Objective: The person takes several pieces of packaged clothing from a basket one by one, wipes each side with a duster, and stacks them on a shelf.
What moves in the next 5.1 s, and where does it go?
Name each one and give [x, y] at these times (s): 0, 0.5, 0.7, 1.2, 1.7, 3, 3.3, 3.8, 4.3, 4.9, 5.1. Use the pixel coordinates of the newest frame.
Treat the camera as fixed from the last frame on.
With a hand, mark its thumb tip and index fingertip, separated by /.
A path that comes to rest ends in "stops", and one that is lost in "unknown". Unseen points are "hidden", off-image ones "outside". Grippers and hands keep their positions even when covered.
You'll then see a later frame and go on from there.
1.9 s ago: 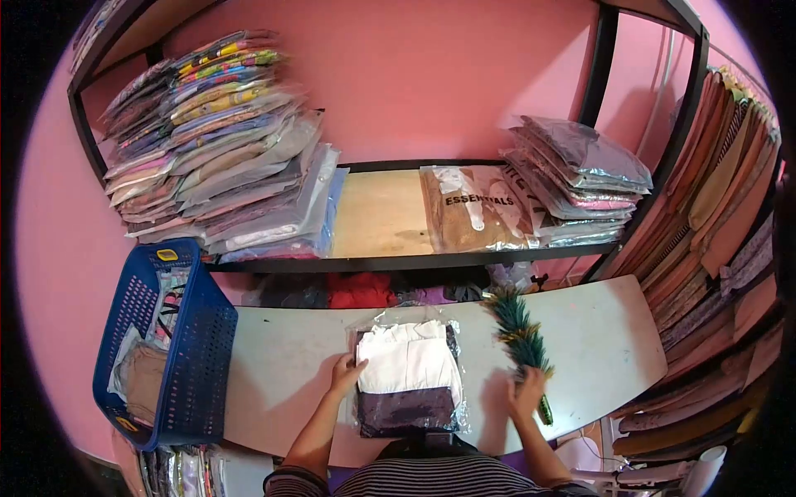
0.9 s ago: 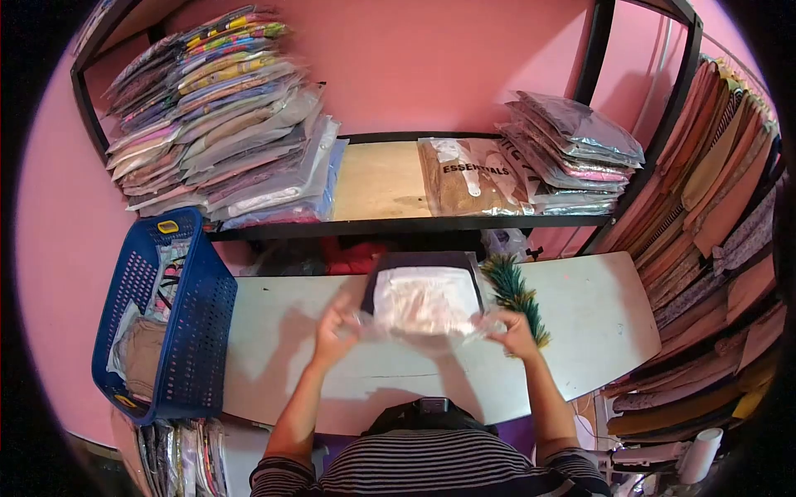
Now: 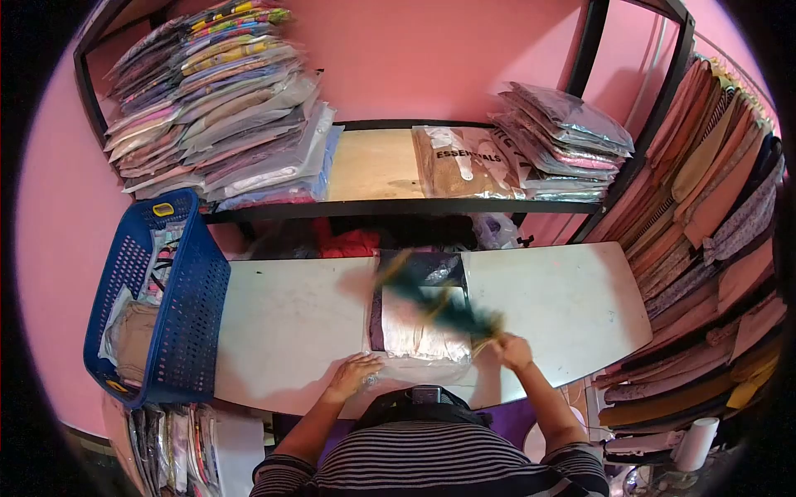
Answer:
green and yellow feather duster: [448, 311] [417, 338] [497, 297] [509, 306] [509, 306] [527, 302] [528, 302] [528, 302] [528, 302] [527, 301] [443, 321]
bagged white and navy garment: [420, 311] [419, 306] [419, 310] [422, 307] [420, 304] [416, 299] [414, 297] [416, 287] [427, 306] [423, 327] [422, 330]
left hand: [372, 376]/[381, 364] [366, 376]/[382, 367] [369, 376]/[381, 366] [373, 358]/[372, 354] [373, 335]/[369, 347] [374, 334]/[373, 347] [373, 341]/[364, 347] [370, 339]/[372, 326] [359, 261]/[360, 266] [376, 308]/[368, 301] [374, 308]/[367, 302]
right hand: [491, 342]/[498, 336] [464, 351]/[473, 342] [512, 335]/[523, 335] [472, 352]/[471, 352] [469, 332]/[476, 338] [527, 336]/[544, 330] [453, 352]/[445, 329] [467, 327]/[463, 318] [486, 249]/[490, 248] [539, 344]/[548, 341] [489, 364]/[493, 357]

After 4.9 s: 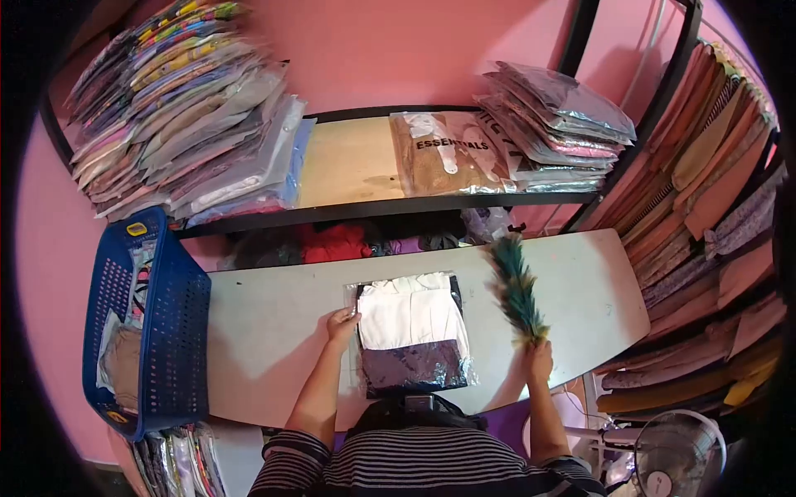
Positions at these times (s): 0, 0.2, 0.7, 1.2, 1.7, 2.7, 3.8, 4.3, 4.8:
green and yellow feather duster: [520, 299] [431, 326] [497, 314] stops
bagged white and navy garment: [410, 333] [409, 335] [409, 333] [410, 327] [443, 152] [453, 154] stops
left hand: [360, 314]/[352, 307] [359, 314]/[350, 307] [359, 316]/[352, 309] [365, 308]/[363, 303] [380, 125]/[377, 126] [401, 157]/[391, 158] [432, 187]/[413, 161] [315, 365]/[312, 354] [129, 340]/[127, 336]
right hand: [533, 346]/[543, 343] [481, 371]/[484, 363] [511, 358]/[528, 346] [453, 363]/[465, 349] [508, 179]/[509, 160] [508, 170]/[510, 159] [476, 199]/[496, 172] [431, 377]/[446, 349] [408, 371]/[419, 345]

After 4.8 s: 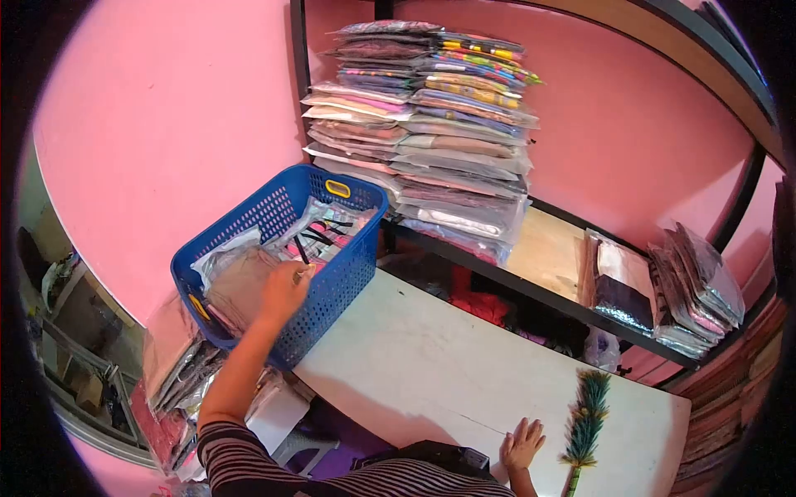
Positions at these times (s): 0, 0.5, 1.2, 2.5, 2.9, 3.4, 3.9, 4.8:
green and yellow feather duster: [585, 429] [585, 429] [585, 429] [592, 422] [545, 411] [590, 426] [594, 429] [572, 418]
bagged khaki brown garment: [241, 290] [247, 283] [263, 237] [527, 409] [524, 412] [525, 410] [568, 379] [534, 414]
left hand: [308, 275]/[306, 270] [300, 294]/[295, 281] [242, 216]/[247, 211] [481, 419]/[476, 410] [482, 422]/[473, 425] [485, 423]/[478, 416] [559, 419]/[569, 399] [518, 407]/[508, 409]
right hand: [507, 437]/[527, 421] [505, 435]/[525, 422] [508, 436]/[526, 423] [583, 459]/[589, 458] [562, 449]/[565, 447] [575, 458]/[575, 458] [578, 459]/[570, 466] [563, 461]/[561, 463]

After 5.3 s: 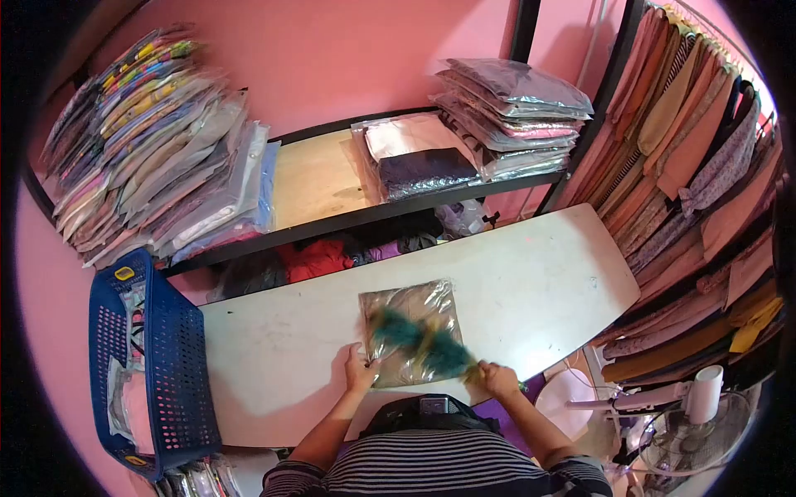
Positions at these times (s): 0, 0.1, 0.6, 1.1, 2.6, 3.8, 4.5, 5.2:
green and yellow feather duster: [429, 347] [445, 321] [449, 318] [513, 308] [503, 303] stops
bagged khaki brown garment: [412, 333] [413, 335] [411, 339] [401, 308] [421, 330] [417, 152] stops
left hand: [376, 357]/[358, 342] [378, 364]/[361, 349] [384, 369]/[369, 356] [415, 325]/[401, 289] [401, 339]/[396, 320] [395, 176]/[373, 164] [351, 359]/[347, 346] [150, 407]/[143, 402]
right hand: [481, 370]/[482, 366] [483, 364]/[485, 359] [484, 359]/[488, 356] [514, 346]/[508, 355] [461, 344]/[458, 334] [470, 165]/[475, 149] [437, 336]/[436, 318] [418, 365]/[415, 346]

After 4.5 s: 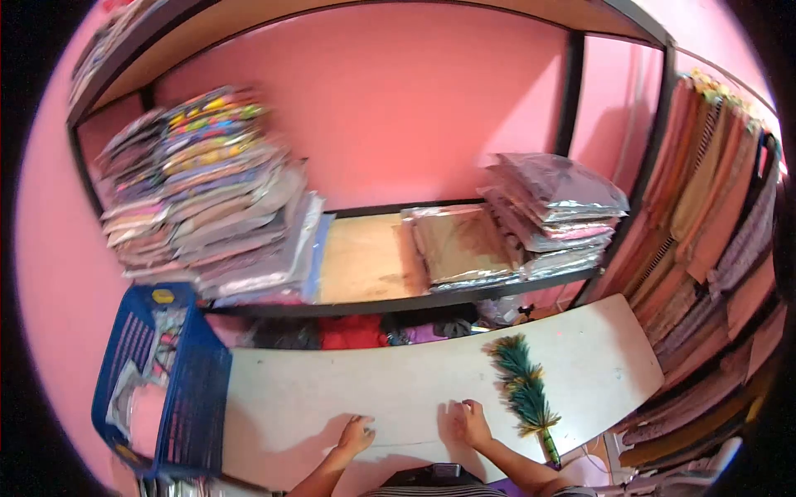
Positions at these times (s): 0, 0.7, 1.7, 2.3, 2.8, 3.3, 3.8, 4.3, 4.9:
green and yellow feather duster: [526, 395] [526, 395] [526, 395] [526, 395] [526, 395] [526, 395] [526, 395] [408, 428] [411, 418]
bagged pink garment: [147, 416] [147, 416] [144, 412] [169, 382] [393, 421] [417, 418] stops
left hand: [372, 428]/[370, 416] [167, 422]/[161, 415] [143, 415]/[140, 408] [139, 428]/[129, 419] [361, 458]/[369, 455] [373, 454]/[370, 451] [374, 465]/[370, 464] stops
right hand: [457, 420]/[459, 403] [434, 443]/[435, 425] [436, 443]/[437, 428] [421, 437]/[429, 421] [438, 430]/[443, 406] [469, 442]/[476, 430] [504, 433]/[517, 420] [462, 460]/[470, 452] [458, 450]/[468, 445]

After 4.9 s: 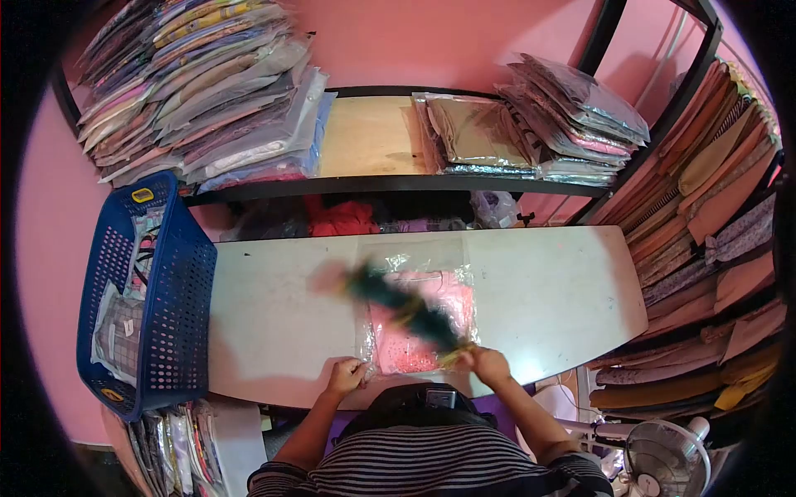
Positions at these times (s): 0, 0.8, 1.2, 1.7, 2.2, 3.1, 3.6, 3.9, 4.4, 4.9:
green and yellow feather duster: [413, 314] [409, 309] [532, 288] [536, 290] [536, 290] [436, 315] [425, 330] [478, 288] [530, 296] [530, 296]
bagged pink garment: [419, 318] [420, 319] [421, 320] [420, 319] [452, 240] [441, 293] [438, 294] [433, 299] [443, 299] [440, 296]
left hand: [368, 365]/[364, 373] [367, 367]/[362, 375] [365, 354]/[359, 363] [374, 263]/[374, 267] [373, 262]/[369, 263] [386, 360]/[387, 355] [387, 361]/[388, 358] [388, 362]/[389, 359] [385, 358]/[391, 351] [388, 321]/[381, 327]
right hand: [462, 355]/[470, 350] [455, 340]/[469, 335] [533, 327]/[541, 334] [465, 263]/[465, 264] [527, 264]/[521, 264] [485, 351]/[490, 344] [478, 348]/[484, 342] [506, 336]/[512, 336] [502, 374]/[499, 354] [489, 310]/[493, 322]

